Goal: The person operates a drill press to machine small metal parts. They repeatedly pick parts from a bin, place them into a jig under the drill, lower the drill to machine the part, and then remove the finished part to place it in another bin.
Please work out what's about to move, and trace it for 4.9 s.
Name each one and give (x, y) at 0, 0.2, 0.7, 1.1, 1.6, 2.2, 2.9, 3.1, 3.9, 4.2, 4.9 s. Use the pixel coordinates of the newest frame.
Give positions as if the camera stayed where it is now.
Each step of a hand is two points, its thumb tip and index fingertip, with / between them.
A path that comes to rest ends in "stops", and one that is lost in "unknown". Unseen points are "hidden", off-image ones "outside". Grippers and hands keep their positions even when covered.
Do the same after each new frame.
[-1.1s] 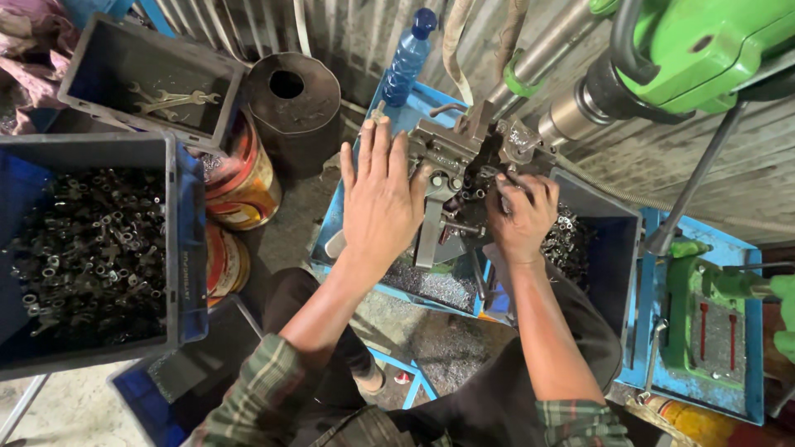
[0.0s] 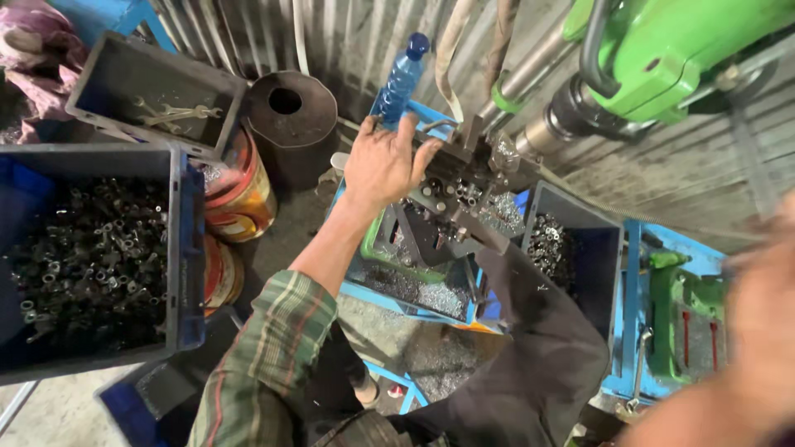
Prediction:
black drill press feed handle: (665, 170) (665, 168) (656, 144) (662, 141) (659, 143) (659, 157) (659, 184) stops
small dark metal part: (470, 191) (470, 191) (470, 191) (470, 191) (470, 191) (476, 211) (483, 234) (485, 241) (526, 233) hidden hidden
left hand: (436, 143)/(413, 122) (434, 142)/(412, 125) (434, 141)/(413, 129) (437, 140)/(414, 130) (436, 139)/(414, 129) (437, 139)/(414, 127) (365, 202)/(405, 204) (419, 219)/(450, 196) (278, 258)/(287, 265) (163, 274)/(140, 279) (422, 180)/(400, 154)

